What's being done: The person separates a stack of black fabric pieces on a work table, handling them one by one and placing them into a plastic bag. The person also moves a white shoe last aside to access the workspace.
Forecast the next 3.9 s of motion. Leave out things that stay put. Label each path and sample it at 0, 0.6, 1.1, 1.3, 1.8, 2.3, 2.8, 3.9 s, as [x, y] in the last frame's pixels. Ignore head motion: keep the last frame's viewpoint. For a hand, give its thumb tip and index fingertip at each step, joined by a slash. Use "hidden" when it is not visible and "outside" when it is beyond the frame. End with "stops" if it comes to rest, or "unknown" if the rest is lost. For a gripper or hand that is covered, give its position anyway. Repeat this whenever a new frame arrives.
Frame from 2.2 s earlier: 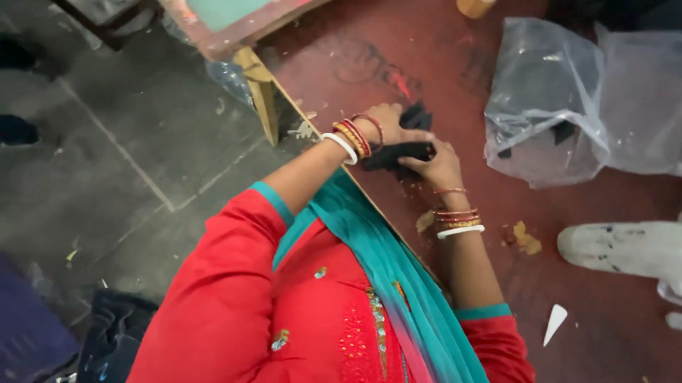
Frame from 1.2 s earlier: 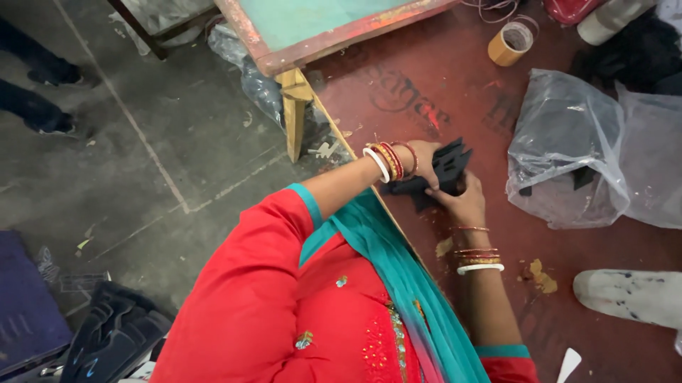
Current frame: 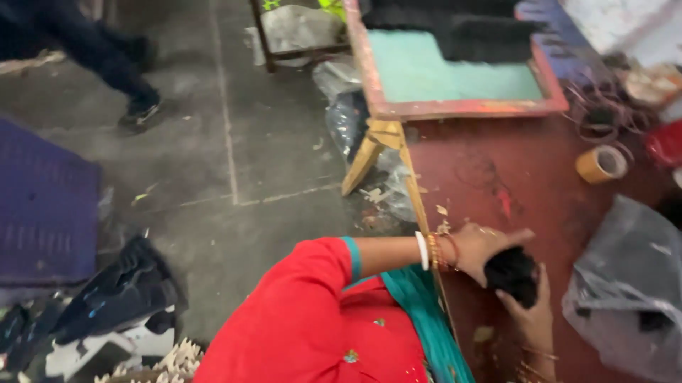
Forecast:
stack of black fabric pieces: [513, 273] [503, 266] [498, 269] [495, 272] [487, 279] [522, 282] [537, 310] [497, 288]
left hand: [485, 285]/[532, 231] [488, 284]/[516, 242] [480, 289]/[505, 241] [476, 287]/[496, 251] [464, 285]/[496, 260] [496, 296]/[510, 260] [503, 306]/[517, 238] [486, 310]/[503, 268]
right hand: [498, 291]/[537, 264] [482, 278]/[525, 253] [473, 284]/[534, 261] [472, 284]/[533, 262] [472, 296]/[508, 272] [493, 304]/[512, 284] [505, 316]/[515, 306] [469, 297]/[498, 286]

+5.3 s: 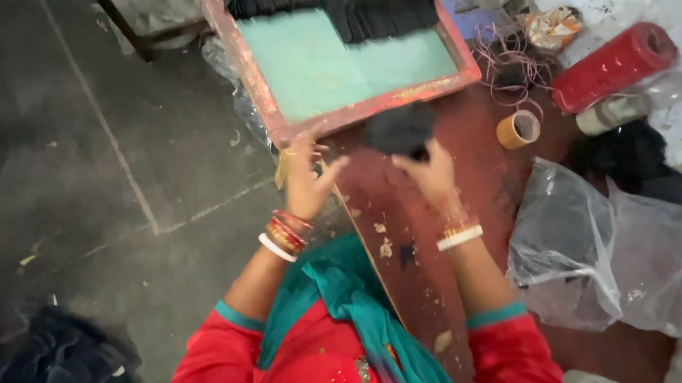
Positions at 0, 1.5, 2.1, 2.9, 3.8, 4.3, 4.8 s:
stack of black fabric pieces: [401, 130] [353, 12] [358, 5] [362, 1] [347, 4] stops
left hand: [346, 161]/[320, 127] [358, 29]/outside [365, 9]/outside [373, 13]/outside [394, 45]/outside [326, 18]/[291, 6] [356, 24]/[311, 3]
right hand: [394, 159]/[406, 138] [409, 128]/[417, 113] [413, 142]/[411, 137] [412, 139]/[411, 134] [412, 132]/[411, 127] [407, 141]/[405, 135] [406, 140]/[405, 135]

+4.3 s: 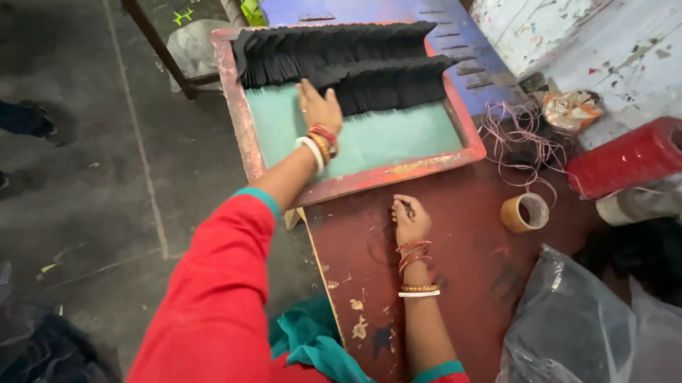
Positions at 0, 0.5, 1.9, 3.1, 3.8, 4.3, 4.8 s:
stack of black fabric pieces: hidden hidden hidden [550, 333] [546, 349] [518, 379] [498, 370]
clear plastic bag with black fabric: [565, 324] [565, 324] [608, 332] [598, 323] [613, 324] [571, 327] [571, 327]
left hand: [331, 90]/[302, 79] [356, 96]/[318, 78] [563, 363]/[574, 332] [602, 331]/[610, 329] [600, 335]/[609, 326] outside/[517, 354] [471, 372]/[495, 346]
right hand: [398, 200]/[396, 194] [398, 199]/[397, 194] [517, 317]/[546, 314] [563, 321]/[549, 318] [568, 352]/[576, 362] [513, 382]/outside outside/[530, 374]

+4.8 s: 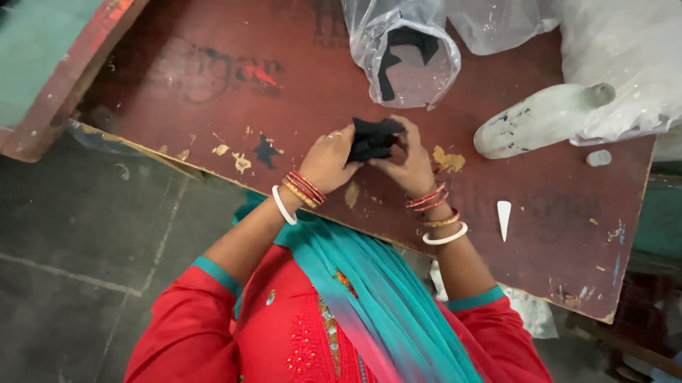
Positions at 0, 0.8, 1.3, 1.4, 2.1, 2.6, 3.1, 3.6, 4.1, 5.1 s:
stack of black fabric pieces: [373, 139] [367, 148] [364, 138] [365, 139] [354, 145] [349, 128] [316, 117] [312, 105] [313, 110] [302, 114]
clear plastic bag with black fabric: [403, 45] [403, 45] [403, 45] [403, 45] [403, 45] [403, 45] [403, 45] [403, 45] [397, 16] [408, 70]
left hand: [359, 163]/[356, 125] [350, 165]/[357, 125] [362, 168]/[350, 138] [344, 168]/[325, 129] [350, 161]/[343, 124] [351, 147]/[348, 124] [314, 134]/[306, 89] [310, 129]/[297, 69] [319, 147]/[324, 94] [322, 178]/[314, 151]
right hand: [372, 162]/[395, 116] [370, 171]/[385, 127] [359, 154]/[356, 139] [360, 152]/[357, 140] [352, 167]/[361, 126] [346, 150]/[354, 131] [376, 168]/[387, 137] [413, 54]/[412, 33] [403, 31]/outside [398, 173]/[397, 160]

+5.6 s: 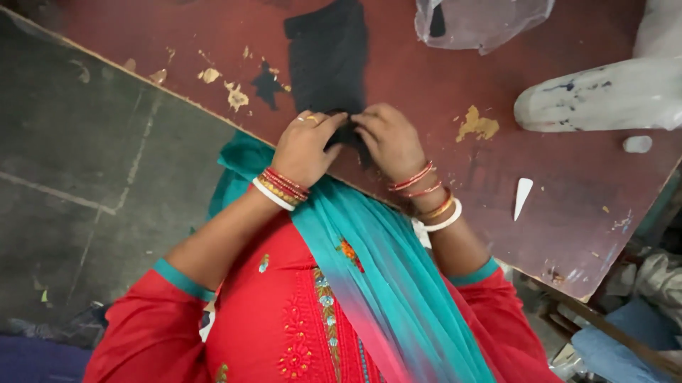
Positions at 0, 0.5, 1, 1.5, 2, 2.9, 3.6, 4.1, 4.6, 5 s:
black fabric piece: [347, 130] [348, 121] [231, 55] [231, 55] [231, 55] hidden hidden hidden hidden hidden
black fabric piece: hidden hidden hidden [352, 135] [356, 136] [354, 132] [213, 50] stops
black fabric piece: hidden hidden hidden hidden hidden hidden [368, 120] [359, 109] [361, 144] [361, 144]
left hand: [336, 146]/[343, 113] [336, 142]/[343, 124] [342, 123]/[336, 98] [342, 146]/[336, 127] [288, 119]/[275, 94] [344, 151]/[340, 125] [357, 138]/[355, 123] [354, 139]/[351, 121] [338, 119]/[335, 95] [339, 123]/[335, 100]
right hand: [360, 131]/[355, 117] [406, 143]/[406, 131] [387, 141]/[385, 128] [357, 123]/[355, 112] [403, 146]/[403, 134] [385, 152]/[381, 143] [399, 144]/[398, 132] [369, 139]/[366, 128] [356, 103]/[354, 93] [376, 122]/[374, 112]

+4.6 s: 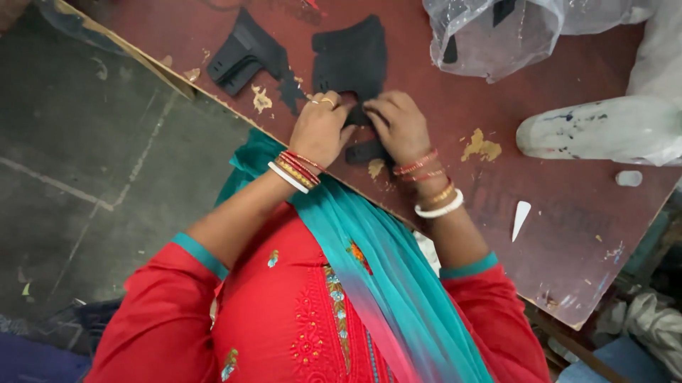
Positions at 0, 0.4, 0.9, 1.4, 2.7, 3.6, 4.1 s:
black fabric piece: [371, 152] [371, 152] [387, 143] [243, 59] hidden hidden hidden
black fabric piece: hidden hidden hidden hidden [385, 139] [376, 129] [246, 43]
left hand: [352, 128]/[351, 105] [353, 132]/[351, 110] [375, 158]/[366, 134] [264, 89]/[229, 42] [276, 79]/[255, 54] [359, 146]/[358, 124] [346, 94]/[338, 63]
right hand: [371, 114]/[369, 105] [387, 133]/[386, 124] [442, 134]/[446, 125] [439, 143]/[444, 135] [416, 151]/[419, 142] [396, 149]/[395, 141] [414, 145]/[415, 135]

